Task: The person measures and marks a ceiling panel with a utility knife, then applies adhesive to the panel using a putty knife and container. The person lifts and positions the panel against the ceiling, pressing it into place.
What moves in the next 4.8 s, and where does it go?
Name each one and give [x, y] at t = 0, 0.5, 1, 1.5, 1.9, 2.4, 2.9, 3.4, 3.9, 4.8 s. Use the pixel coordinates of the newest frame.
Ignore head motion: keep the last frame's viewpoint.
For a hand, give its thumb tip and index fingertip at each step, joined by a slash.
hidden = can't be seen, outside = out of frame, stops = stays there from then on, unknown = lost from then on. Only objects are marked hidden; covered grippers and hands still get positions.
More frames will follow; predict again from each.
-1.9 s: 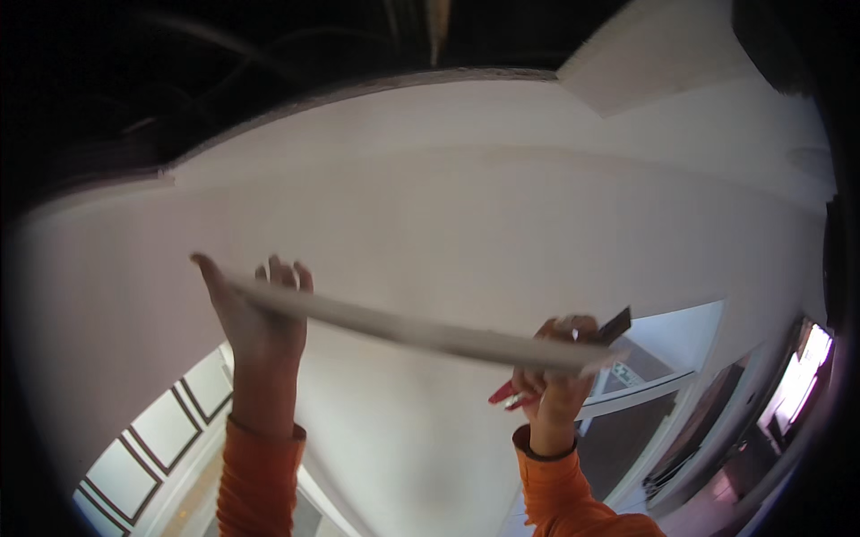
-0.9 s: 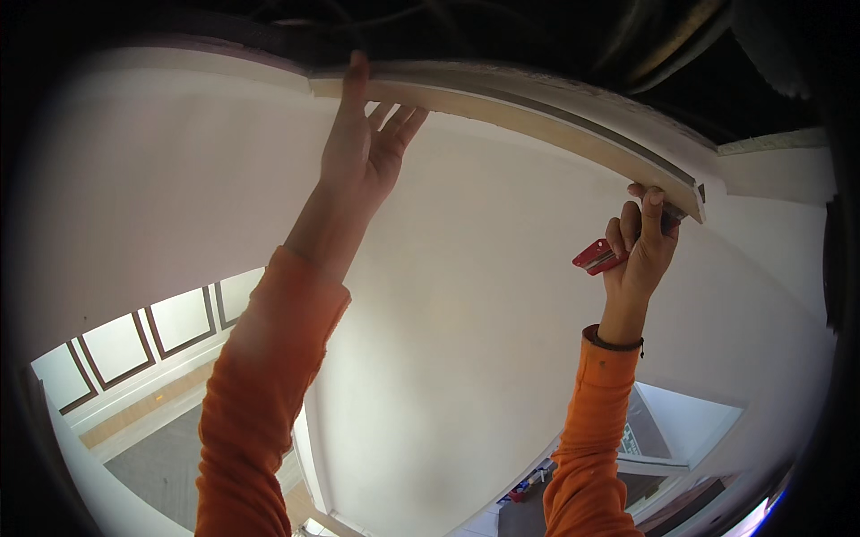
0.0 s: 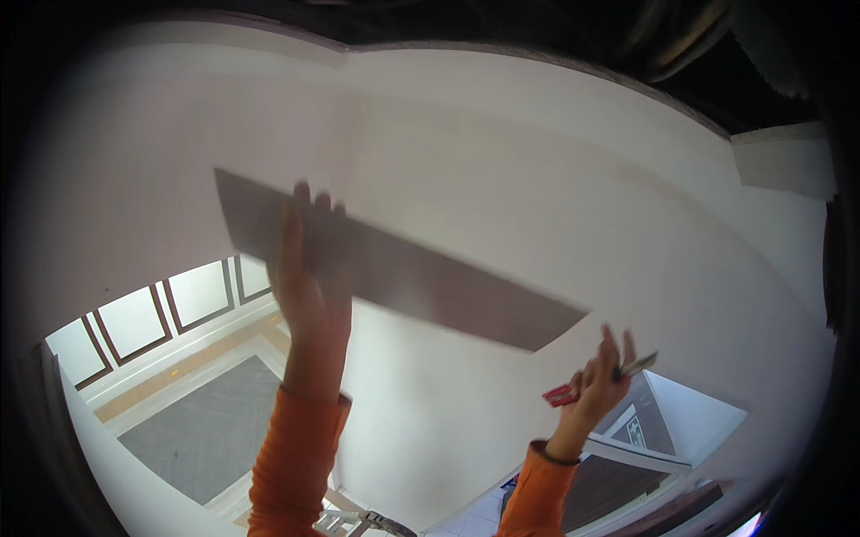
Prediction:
long grey mitred panel strip: [396, 273] [558, 288] [583, 132] [525, 112] [555, 107] [578, 103] [580, 101] [577, 99] [573, 94] [552, 79]
red utility knife: [595, 383] [583, 319] [548, 207] [538, 196] [623, 236] [646, 249] [660, 242] [670, 233] [670, 226] [662, 186]
left hand: [290, 211]/[288, 191] [540, 327]/[588, 285] [378, 77]/[415, 118] [398, 59]/[403, 66] [407, 59]/[413, 57] [422, 46]/[434, 55] [425, 54]/[433, 54] [405, 52]/[409, 46] [445, 90]/[388, 52] [426, 96]/[372, 51]
right hand: [603, 343]/[620, 328] [479, 295]/[497, 283] [578, 154]/[601, 147] [560, 137]/[570, 129] [654, 173]/[663, 165] [708, 191]/[677, 173] [703, 172]/[688, 165] [705, 165]/[712, 176] [697, 153]/[703, 180] [652, 119]/[707, 176]

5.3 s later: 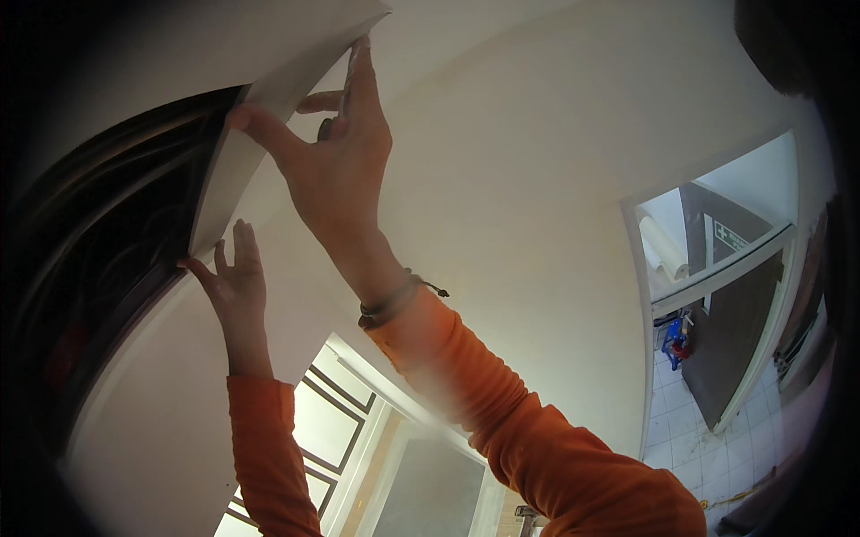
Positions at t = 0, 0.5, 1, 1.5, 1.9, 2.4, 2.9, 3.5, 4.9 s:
long grey mitred panel strip: [239, 154] [269, 135] [290, 122] [267, 142] [267, 131] [267, 129] [264, 131] [268, 133] [214, 269]
red utility knife: [332, 128] [373, 105] [421, 105] [436, 90] [442, 78] [459, 62] [458, 64] [440, 90] [416, 259]
left hand: [181, 261]/[219, 237] [195, 248]/[233, 230] [207, 244]/[239, 217] [206, 230]/[244, 203] [204, 217]/[252, 193] [207, 209]/[251, 188] [208, 206]/[251, 199] [237, 204]/[255, 211] [194, 246]/[174, 209]
right hand: [233, 127]/[361, 42] [282, 86]/[388, 37] [357, 65]/[424, 6] [343, 31]/outside [341, 20]/outside [345, 15]/outside [348, 10]/outside [339, 47]/[403, 6] [367, 241]/[385, 214]

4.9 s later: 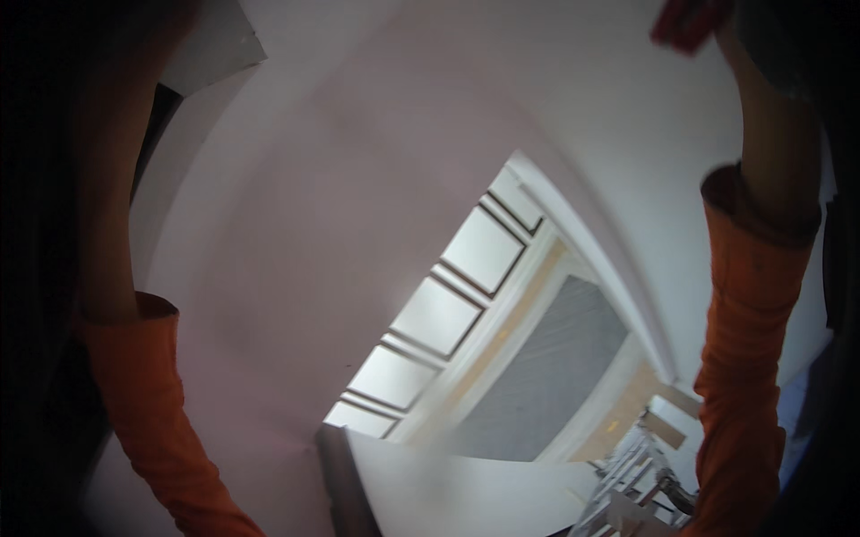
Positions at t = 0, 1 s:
long grey mitred panel strip: [208, 47] [119, 67]
right hand: outside [652, 354]/[648, 325]

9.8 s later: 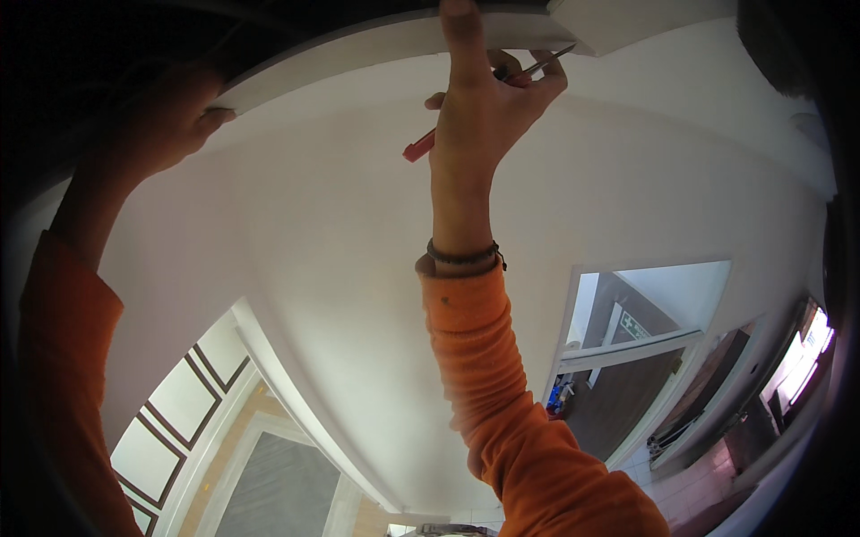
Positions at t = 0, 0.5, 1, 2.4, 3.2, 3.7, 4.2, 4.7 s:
long grey mitred panel strip: [365, 46] [346, 65] [290, 218] outside outside outside outside outside
red utility knife: [488, 102] [482, 110] [458, 244] [406, 527] outside outside outside outside
left hand: [218, 112]/[201, 102] [247, 117]/[228, 88] [221, 259]/[221, 249] outside/[351, 531] outside outside outside outside
right hand: outside/[513, 48] [474, 12]/[502, 41] [481, 160]/[477, 172] [408, 524]/[391, 517] [384, 534]/outside [428, 536]/[406, 534] outside outside

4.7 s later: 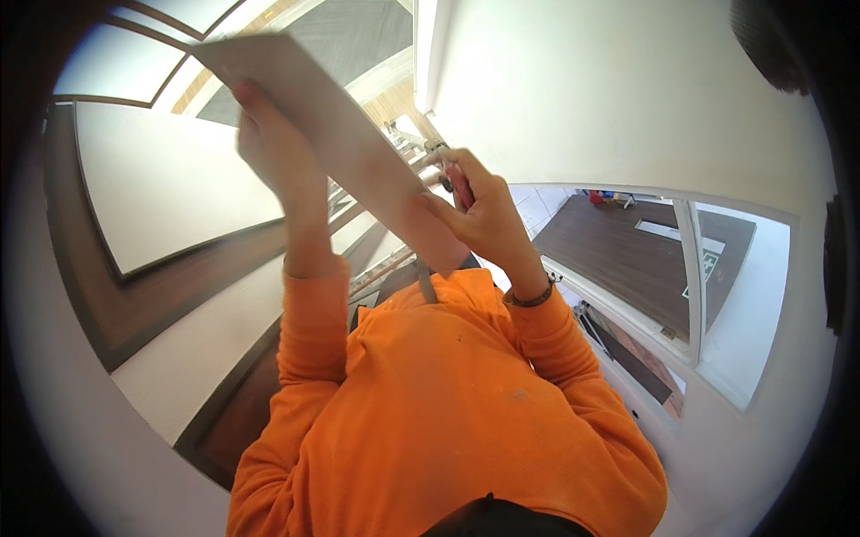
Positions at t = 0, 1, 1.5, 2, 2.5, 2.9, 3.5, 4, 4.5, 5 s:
long grey mitred panel strip: [356, 158] [416, 231] [408, 220] [409, 214] [396, 199] [380, 206] [395, 215] [399, 208] [403, 206] [406, 204]
red utility knife: [457, 185] [456, 254] [424, 211] [435, 211] [420, 185] [426, 203] [421, 187] stops
left hand: [236, 92]/[286, 83] [394, 190]/[355, 187] [402, 194]/[366, 178] [398, 189]/[373, 172] [379, 155]/[359, 143] [379, 163]/[364, 148] [395, 198]/[374, 173] [404, 199]/[375, 171] [408, 197]/[379, 174] [409, 198]/[381, 175]
right hand: [422, 200]/[434, 167] [461, 259]/[453, 241] [425, 218]/[424, 197] [428, 216]/[430, 190] [411, 191]/[415, 167] [410, 203]/[419, 184] [421, 200]/[423, 177] stops

